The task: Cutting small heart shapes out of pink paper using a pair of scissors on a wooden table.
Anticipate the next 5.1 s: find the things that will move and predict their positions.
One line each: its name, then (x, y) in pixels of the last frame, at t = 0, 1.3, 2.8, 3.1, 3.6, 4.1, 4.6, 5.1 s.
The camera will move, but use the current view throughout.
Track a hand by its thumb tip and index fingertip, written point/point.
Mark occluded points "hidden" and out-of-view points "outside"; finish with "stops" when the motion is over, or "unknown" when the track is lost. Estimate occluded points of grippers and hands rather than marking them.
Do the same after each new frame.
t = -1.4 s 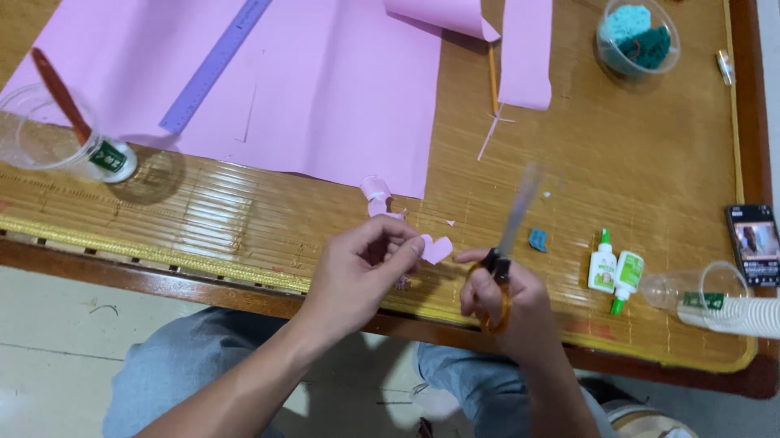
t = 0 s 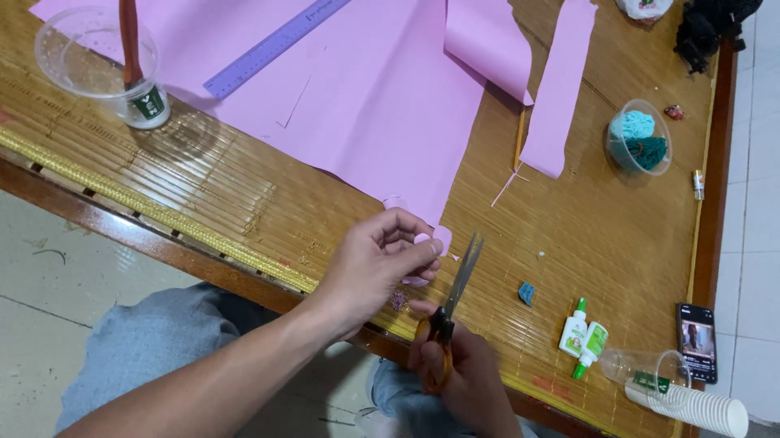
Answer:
orange-handled scissors: (445, 319) (456, 323) (463, 352) stops
small pink paper heart: (434, 242) (447, 263) (434, 281) stops
left hand: (438, 247)/(432, 244) (457, 271)/(457, 261) (448, 292)/(427, 287) (447, 293)/(425, 286) (444, 296)/(424, 287) (443, 296)/(422, 287) (439, 297)/(417, 290) (438, 298)/(428, 289)
right hand: (426, 342)/(412, 310) (440, 359)/(425, 332) (459, 399)/(433, 369) (461, 396)/(435, 371) (462, 397)/(439, 375) (463, 401)/(441, 379) (466, 402)/(446, 386) (459, 400)/(446, 382)

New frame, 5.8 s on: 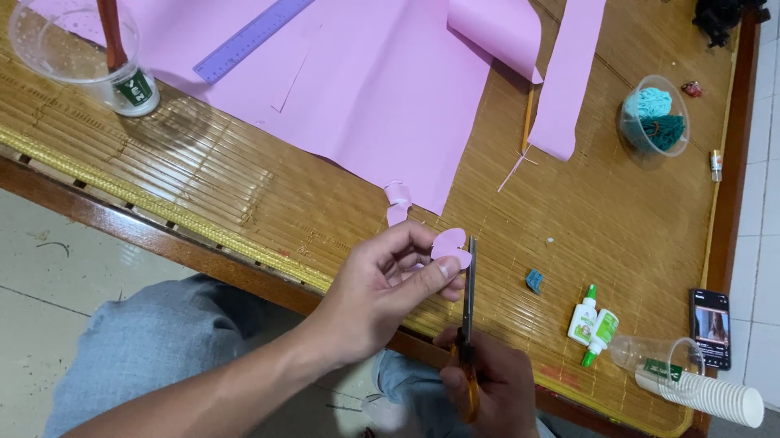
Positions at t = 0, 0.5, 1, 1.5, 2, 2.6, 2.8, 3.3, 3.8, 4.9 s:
orange-handled scissors: (466, 333) (460, 337) (464, 342) (470, 336) (472, 336) (470, 337) (469, 337) (468, 334) (445, 331) (551, 336)
small pink paper heart: (450, 249) (445, 248) (457, 260) (464, 267) (465, 269) (461, 267) (458, 266) (459, 260) (456, 257) (464, 290)
left hand: (451, 270)/(445, 266) (447, 265)/(445, 265) (456, 278)/(446, 275) (464, 285)/(450, 284) (468, 285)/(460, 287) (463, 285)/(454, 283) (460, 284)/(452, 282) (456, 278)/(450, 274) (456, 271)/(443, 278) (470, 306)/(463, 307)
right hand: (450, 369)/(441, 350) (444, 371)/(435, 351) (451, 386)/(430, 351) (457, 379)/(431, 346) (456, 376)/(434, 349) (455, 375)/(436, 352) (452, 376)/(437, 352) (449, 377)/(433, 342) (417, 358)/(409, 328) (509, 352)/(493, 322)

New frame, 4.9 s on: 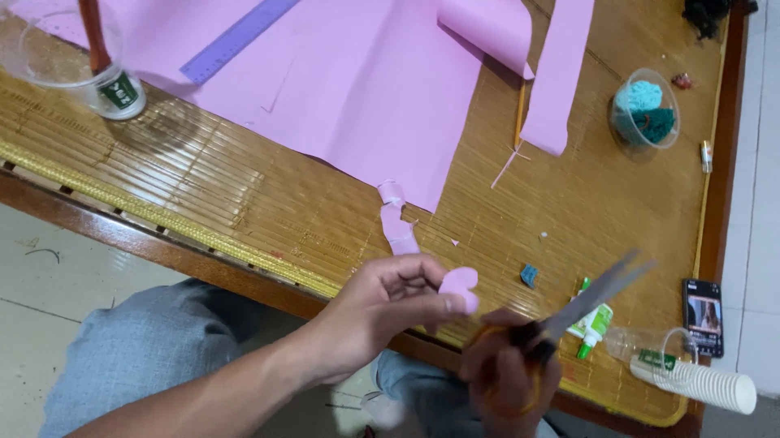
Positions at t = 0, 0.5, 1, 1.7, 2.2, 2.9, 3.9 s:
orange-handled scissors: (546, 332) (555, 337) (508, 313) (431, 323) (435, 327) (438, 328) (432, 325)
small pink paper heart: (458, 290) (469, 337) (467, 307) (440, 281) (445, 282) stops
left hand: (465, 306)/(458, 307) (477, 349)/(450, 349) (463, 304)/(456, 304) (437, 277)/(434, 275) (443, 275)/(440, 278) (445, 276)/(441, 276) (442, 269)/(429, 281)
right hand: (505, 349)/(489, 320) (482, 335)/(498, 312) (482, 325)/(466, 309) (406, 360)/(396, 348) (400, 354)/(395, 337) (412, 369)/(396, 348) (399, 348)/(407, 362)

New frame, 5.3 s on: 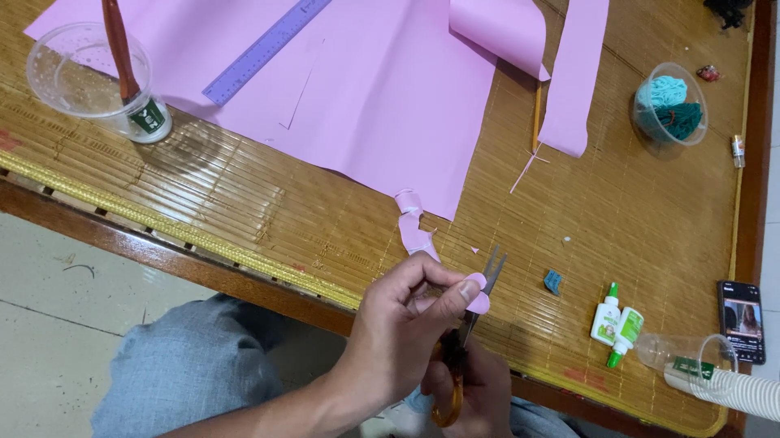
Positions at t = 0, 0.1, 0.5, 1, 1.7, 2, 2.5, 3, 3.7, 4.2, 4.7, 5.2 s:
orange-handled scissors: (462, 337) (462, 337) (462, 338) (466, 340) (471, 346) (540, 331) (557, 329) (541, 333) (475, 325) (467, 331) stops
small pink paper heart: (475, 293) (475, 293) (473, 293) (469, 294) (459, 297) (461, 333) (483, 317) (469, 298) (458, 264) (463, 272) stops
left hand: (475, 286)/(461, 305) (473, 287)/(463, 302) (474, 284)/(464, 294) (470, 285)/(454, 298) (463, 287)/(451, 299) (479, 324)/(468, 332) (485, 324)/(480, 297) (478, 303)/(480, 298) (460, 277)/(458, 258) (467, 283)/(465, 273) stops
right hand: (431, 364)/(434, 384) (432, 361)/(432, 379) (432, 351)/(419, 348) (436, 364)/(434, 352) (442, 369)/(437, 359) (490, 339)/(485, 329) (494, 318)/(505, 310) (481, 311)/(487, 311) (439, 369)/(438, 311) (446, 366)/(431, 369) (438, 357)/(433, 373) (435, 357)/(434, 359)

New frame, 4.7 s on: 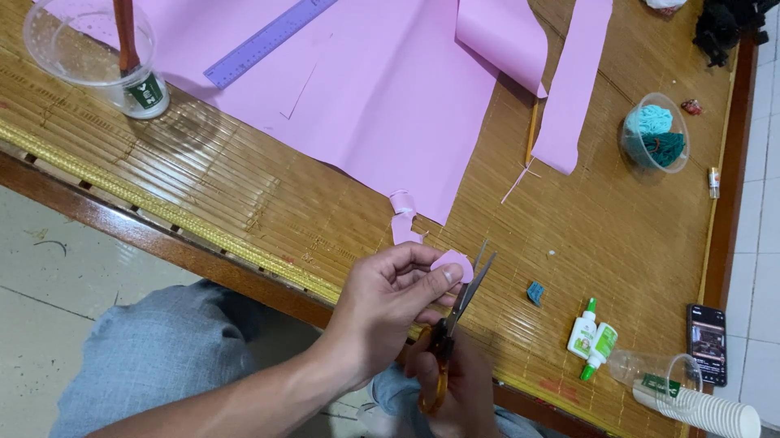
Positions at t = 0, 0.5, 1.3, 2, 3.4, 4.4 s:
right hand: (422, 353)/(415, 369) (420, 352)/(418, 355) (416, 346)/(411, 342) (417, 348)/(414, 347) (424, 347)/(417, 351) (429, 355)/(424, 342)

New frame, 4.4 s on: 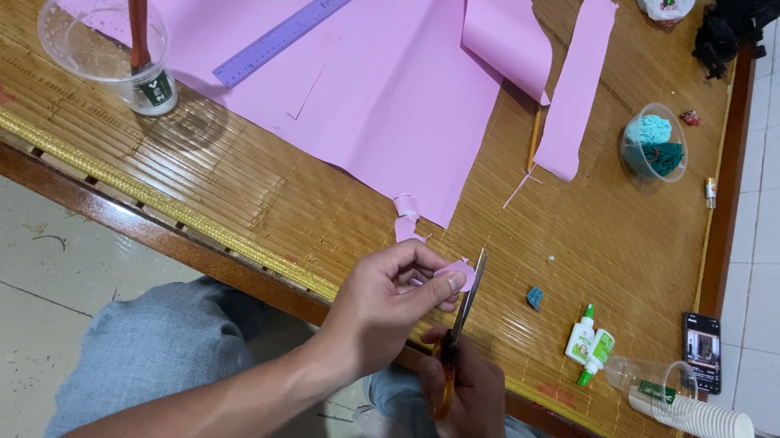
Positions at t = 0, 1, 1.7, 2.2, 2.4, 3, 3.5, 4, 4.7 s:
orange-handled scissors: (455, 336) (458, 338) (456, 342) (456, 343) (455, 344) (456, 346) stops
small pink paper heart: (456, 276) (454, 280) (451, 280) (448, 281) (446, 283) (446, 287) (442, 290) (439, 291) (437, 296)
left hand: (461, 279)/(453, 281) (461, 283)/(452, 285) (458, 282)/(446, 286) (454, 282)/(449, 284) (454, 283)/(450, 286) (454, 292)/(446, 292) (450, 292)/(439, 296) (447, 295)/(435, 299) (444, 299)/(433, 303)
right hand: (429, 355)/(423, 342) (429, 362)/(430, 346) (432, 366)/(434, 351) (430, 368)/(435, 354) (430, 370)/(433, 356) (427, 377)/(432, 357) (429, 379)/(437, 363) stops

